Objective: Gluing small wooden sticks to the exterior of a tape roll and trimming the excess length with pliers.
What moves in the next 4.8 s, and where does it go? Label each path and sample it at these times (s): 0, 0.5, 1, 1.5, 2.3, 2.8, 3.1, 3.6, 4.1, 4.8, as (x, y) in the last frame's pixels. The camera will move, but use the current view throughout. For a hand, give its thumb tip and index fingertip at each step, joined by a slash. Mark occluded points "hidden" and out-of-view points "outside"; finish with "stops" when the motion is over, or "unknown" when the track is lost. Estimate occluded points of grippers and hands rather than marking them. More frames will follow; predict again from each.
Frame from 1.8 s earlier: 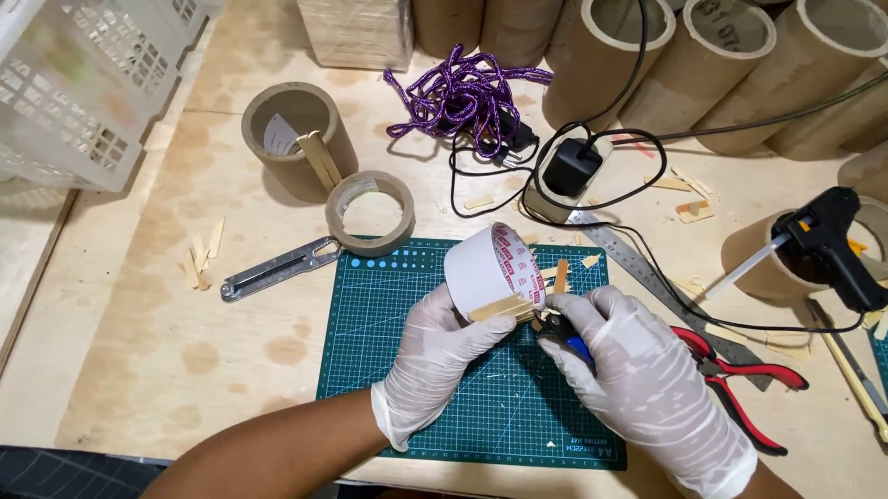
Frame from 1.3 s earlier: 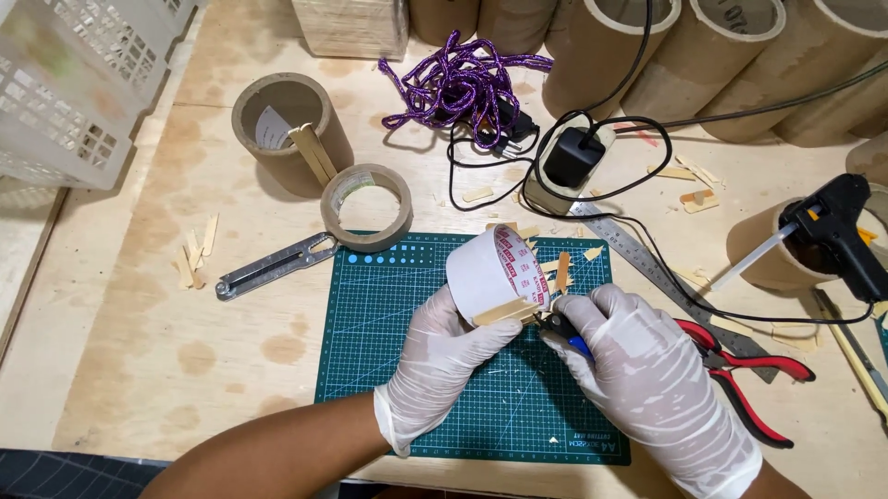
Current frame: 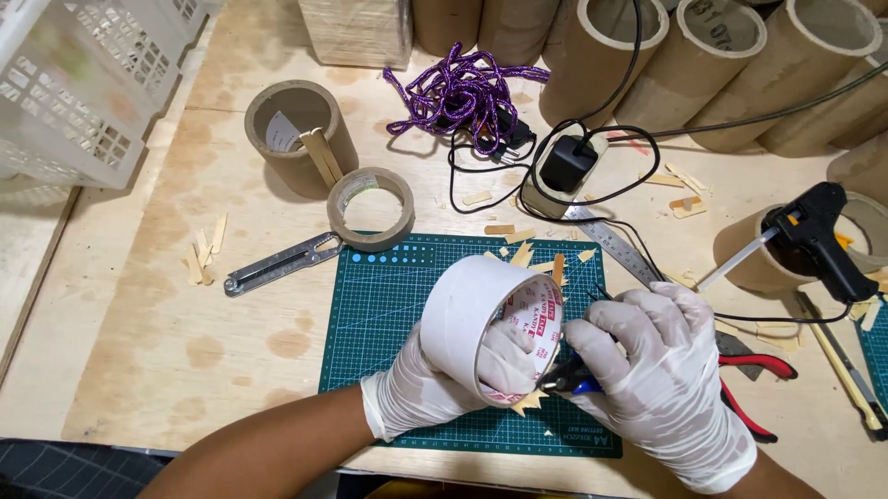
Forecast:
white tape roll with glued wooden sticks: (491, 330) (495, 315) (483, 285) (474, 278) (477, 281) (476, 280) (478, 280) stops
blue-handled cutting pliers: (579, 381) (579, 367) (555, 331) (545, 314) (551, 323) (555, 323) (551, 323) (557, 317) stops
left hand: (456, 326)/(511, 317) (528, 385)/(524, 353) (507, 327)/(499, 269) (501, 306)/(497, 265) (502, 318)/(495, 268) (504, 318)/(499, 268) (502, 315)/(497, 268) (502, 312)/(501, 263) (504, 309)/(503, 262) (497, 308)/(498, 261)
right hand: (547, 381)/(571, 324) (547, 358)/(576, 321) (512, 346)/(569, 322) (502, 338)/(558, 315) (501, 352)/(555, 309) (504, 358)/(556, 308) (503, 349)/(564, 321) (511, 338)/(560, 312) (506, 344)/(564, 312) (511, 352)/(548, 306)

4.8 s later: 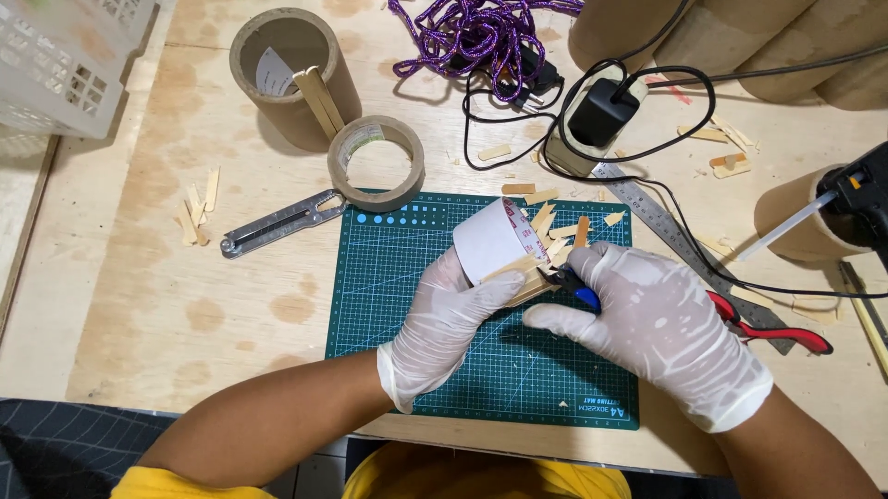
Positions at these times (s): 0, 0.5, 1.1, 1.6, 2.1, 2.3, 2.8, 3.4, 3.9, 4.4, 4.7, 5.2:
white tape roll with glued wooden sticks: (502, 248) (506, 253) (506, 249) (499, 239) (494, 234) (496, 233) (518, 263) (461, 207) (459, 205) (488, 236) (494, 237) (498, 243)
blue-handled cutting pliers: (583, 291) (588, 295) (588, 298) (585, 294) (630, 290) (647, 287) (612, 283) (647, 281) (600, 306) (591, 286) (581, 293) (581, 294)
left hand: (518, 277)/(519, 223) (518, 280)/(523, 231) (529, 290)/(523, 232) (527, 292)/(523, 238) (518, 281)/(513, 226) (509, 275)/(502, 210) (525, 291)/(534, 230) (479, 241)/(468, 180) (482, 231)/(457, 180) (519, 284)/(509, 224) (525, 289)/(517, 231) (526, 298)/(519, 239)
right hand: (529, 321)/(571, 273) (534, 323)/(548, 294) (530, 332)/(588, 280) (525, 321)/(593, 274) (595, 276)/(575, 236) (628, 302)/(591, 223) (583, 291)/(558, 257) (612, 287)/(580, 244) (585, 314)/(536, 293) (571, 292)/(559, 238) (568, 309)/(558, 243) (562, 301)/(581, 258)

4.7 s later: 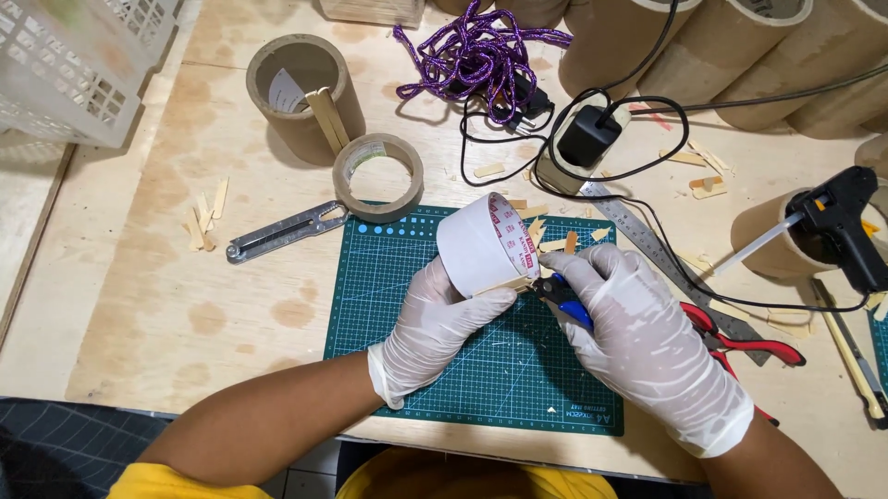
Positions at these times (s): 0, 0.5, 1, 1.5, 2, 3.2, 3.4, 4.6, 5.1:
white tape roll with glued wooden sticks: (487, 247) (491, 253) (482, 247) (484, 247) (487, 248) (485, 251) (486, 252) (503, 254) (497, 252)
blue-handled cutting pliers: (568, 301) (568, 303) (554, 290) (562, 294) (561, 296) (566, 298) (565, 297) (611, 290) (578, 307)
left hand: (515, 294)/(509, 242) (516, 303)/(511, 250) (521, 278)/(506, 232) (520, 276)/(509, 234) (512, 289)/(509, 244) (523, 280)/(512, 242) (520, 279)/(511, 243) (493, 277)/(505, 222) (511, 301)/(504, 239)
right hand: (556, 316)/(547, 254) (551, 309)/(569, 269) (541, 288)/(554, 289) (525, 305)/(551, 282) (520, 303)/(563, 282) (534, 312)/(552, 289) (537, 304)/(560, 287) (576, 295)/(566, 256) (583, 318)/(570, 270)

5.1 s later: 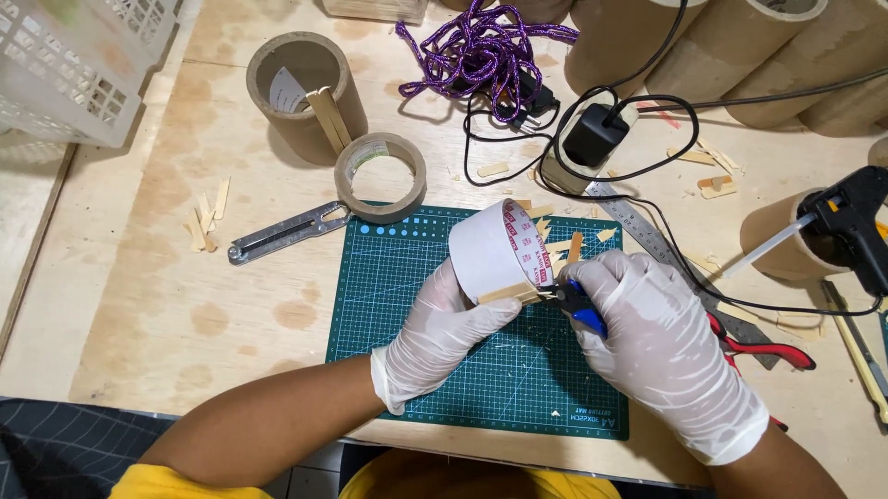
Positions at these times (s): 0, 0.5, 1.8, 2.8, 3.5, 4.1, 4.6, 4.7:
white tape roll with glued wooden sticks: (501, 255) (499, 257) (475, 220) (515, 272) (469, 224) (478, 237) (498, 254) (499, 252)
blue-handled cutting pliers: (583, 309) (578, 315) (637, 325) (626, 345) (640, 328) stops
black hot glue gun: (853, 218) (853, 218) (853, 218) (853, 218) (853, 218) (852, 215) (872, 210) (843, 216)
left hand: (515, 305)/(507, 241) (518, 313)/(515, 253) (434, 236)/(478, 196) (469, 272)/(519, 225) (469, 243)/(478, 205) (477, 283)/(493, 226) (491, 297)/(505, 241) (498, 295)/(515, 242)
right hand: (588, 321)/(575, 272) (552, 314)/(583, 292) (609, 339)/(643, 300) (591, 360)/(577, 316) (627, 285)/(583, 269) (838, 253)/(872, 210) (884, 257)/(880, 195) (856, 285)/(862, 214)

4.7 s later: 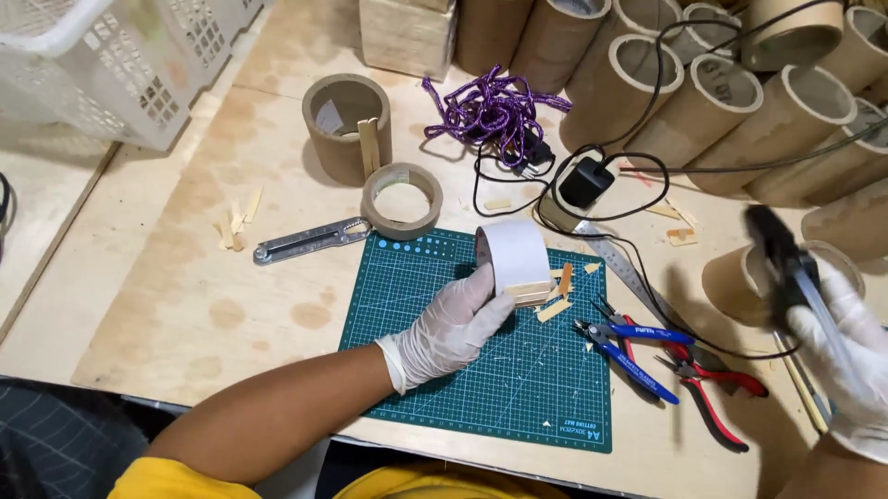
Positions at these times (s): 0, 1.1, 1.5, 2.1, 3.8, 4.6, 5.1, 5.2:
white tape roll with glued wooden sticks: (513, 263) (523, 266) (522, 267) (523, 269) (525, 265) (507, 246) (497, 246) (498, 251)
black hot glue gun: (780, 259) (610, 365) (598, 366) (596, 365) hidden (790, 262) (790, 270) (790, 270)
left hand: (512, 298)/(525, 257) (517, 316)/(508, 269) (520, 317)/(506, 273) (520, 322)/(507, 279) (528, 316)/(528, 267) (503, 277)/(518, 244) (492, 267)/(498, 230) (496, 267)/(497, 236)
right hand: (793, 315)/(794, 260) (618, 352)/(572, 339) (567, 386)/(564, 346) (569, 385)/(560, 352) unknown

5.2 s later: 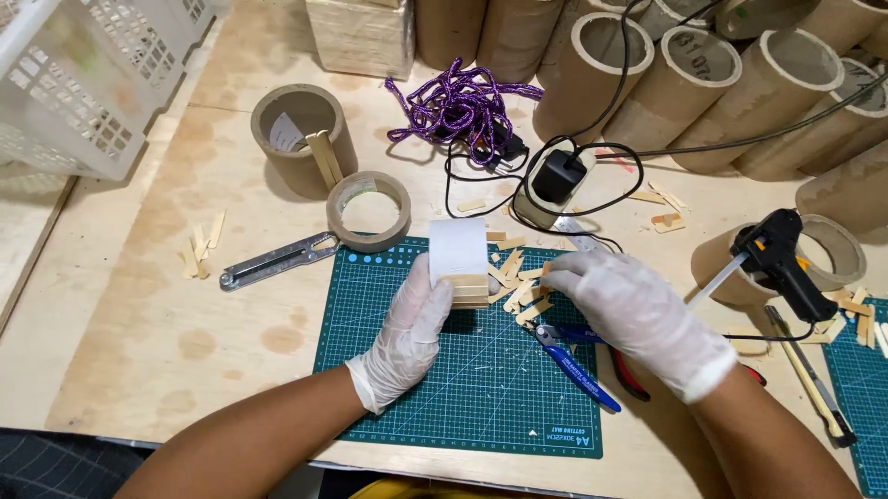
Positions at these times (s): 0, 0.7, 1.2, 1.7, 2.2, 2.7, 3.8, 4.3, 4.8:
white tape roll with glued wooden sticks: (459, 262) (486, 272) (493, 281) (497, 282) (497, 289) (498, 293) (492, 291) (501, 291) (501, 296)
small orange-brown wooden stick: (545, 274) (570, 282) (519, 314) (509, 316) (502, 311) (499, 310) (495, 302) (510, 303) (507, 311)
left hand: (457, 280)/(459, 246) (480, 310)/(486, 282) (490, 323)/(492, 297) (493, 327)/(497, 298) (496, 326)/(502, 283) (493, 325)/(505, 287) (471, 317)/(478, 273) (481, 325)/(480, 277) (495, 338)/(499, 291)
right hand: (570, 288)/(546, 285) (587, 279)/(588, 258) (541, 315)/(543, 297) (533, 323)/(534, 310) (531, 319)/(530, 301) (537, 316)/(522, 302) (568, 313)/(519, 299) (549, 320)/(538, 284) (525, 316)/(515, 298)

